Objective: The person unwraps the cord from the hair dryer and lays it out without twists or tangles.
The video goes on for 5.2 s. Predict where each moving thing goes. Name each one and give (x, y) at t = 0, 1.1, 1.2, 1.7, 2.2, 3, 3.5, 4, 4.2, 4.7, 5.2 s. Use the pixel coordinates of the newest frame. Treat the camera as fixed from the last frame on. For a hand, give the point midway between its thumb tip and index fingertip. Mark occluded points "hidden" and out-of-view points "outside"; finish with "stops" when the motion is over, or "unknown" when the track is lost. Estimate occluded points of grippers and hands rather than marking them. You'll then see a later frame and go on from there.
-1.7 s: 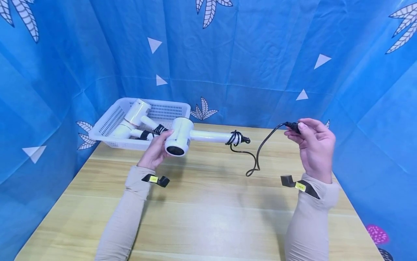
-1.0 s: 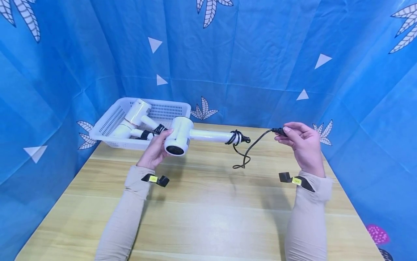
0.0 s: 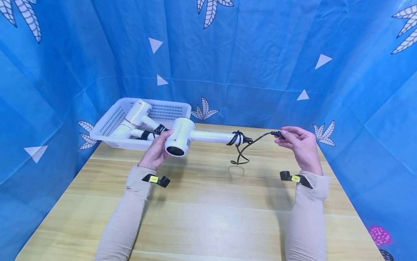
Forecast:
white hair dryer with black end and black cord: (189, 135) (192, 138) (192, 138) (192, 138) (189, 137) (182, 132) (179, 129) (177, 126) stops
left hand: (171, 131) (174, 133) (174, 134) (174, 134) (172, 133) (165, 129) (162, 128) (159, 125) stops
right hand: (279, 130) (282, 124) (283, 123) (291, 119) (303, 117) (320, 118) (324, 121) (307, 131) (296, 139) (302, 144) (322, 143)

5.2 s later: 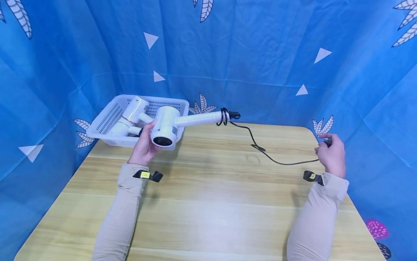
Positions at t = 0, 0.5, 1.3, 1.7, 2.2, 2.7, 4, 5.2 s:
white hair dryer with black end and black cord: (174, 122) (177, 125) (179, 127) (180, 129) (182, 129) (182, 130) (178, 127) (182, 130)
left hand: (156, 121) (159, 123) (161, 124) (162, 124) (164, 126) (164, 127) (159, 125) (164, 126)
right hand: (321, 138) (264, 131) (239, 148) (241, 150) (247, 143) (257, 133) (264, 151) (262, 145)

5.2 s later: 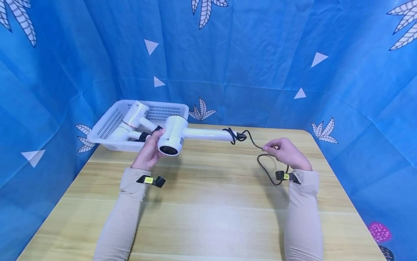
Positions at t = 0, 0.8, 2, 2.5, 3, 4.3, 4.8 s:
white hair dryer with black end and black cord: (181, 133) (184, 136) (178, 133) (176, 130) (175, 129) (172, 129) (191, 136)
left hand: (164, 130) (167, 133) (160, 130) (158, 130) (157, 129) (153, 128) (175, 133)
right hand: (260, 149) (269, 131) (280, 147) (274, 163) (268, 167) (312, 135) (347, 142)

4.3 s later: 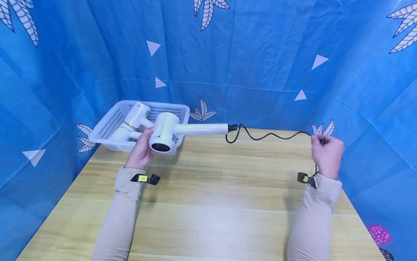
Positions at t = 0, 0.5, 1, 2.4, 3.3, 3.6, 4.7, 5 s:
white hair dryer with black end and black cord: (173, 129) (193, 136) (212, 135) (203, 134) stops
left hand: (155, 128) (176, 133) (197, 130) (189, 129) (199, 133) (200, 137) (140, 128) (125, 120)
right hand: (313, 136) (347, 143) (333, 138) (300, 157) (299, 160) (299, 158) (225, 146) (203, 138)

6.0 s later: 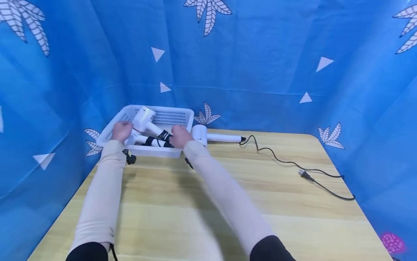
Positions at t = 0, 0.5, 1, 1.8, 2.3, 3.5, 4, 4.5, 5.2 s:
white hair dryer with orange ring: (145, 122) (145, 122) (145, 123) (147, 124) (143, 120) (152, 128) (153, 125) (152, 114) (165, 127)
left hand: (125, 123) (128, 122) (130, 126) (131, 127) (125, 122) (133, 123) (136, 122) (137, 111) (157, 121)
right hand: (168, 137) (164, 142) (165, 144) (165, 144) (165, 137) (151, 139) (159, 132) (163, 122) (191, 123)

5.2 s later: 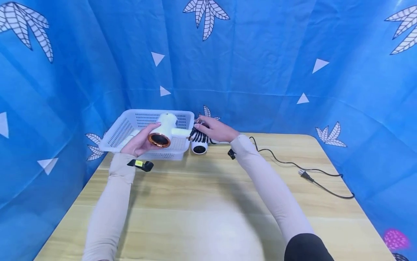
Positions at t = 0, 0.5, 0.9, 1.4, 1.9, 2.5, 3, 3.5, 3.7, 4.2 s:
white hair dryer with orange ring: (167, 130) (182, 136) (192, 140) (199, 143) (200, 145) (199, 145) (198, 144) (195, 143) (194, 142) (192, 141)
left hand: (159, 124) (173, 131) (182, 136) (189, 139) (192, 141) (191, 142) (188, 141) (185, 139) (184, 139) (181, 138)
right hand: (192, 126) (208, 133) (218, 138) (222, 146) (223, 151) (221, 151) (220, 151) (215, 156) stops

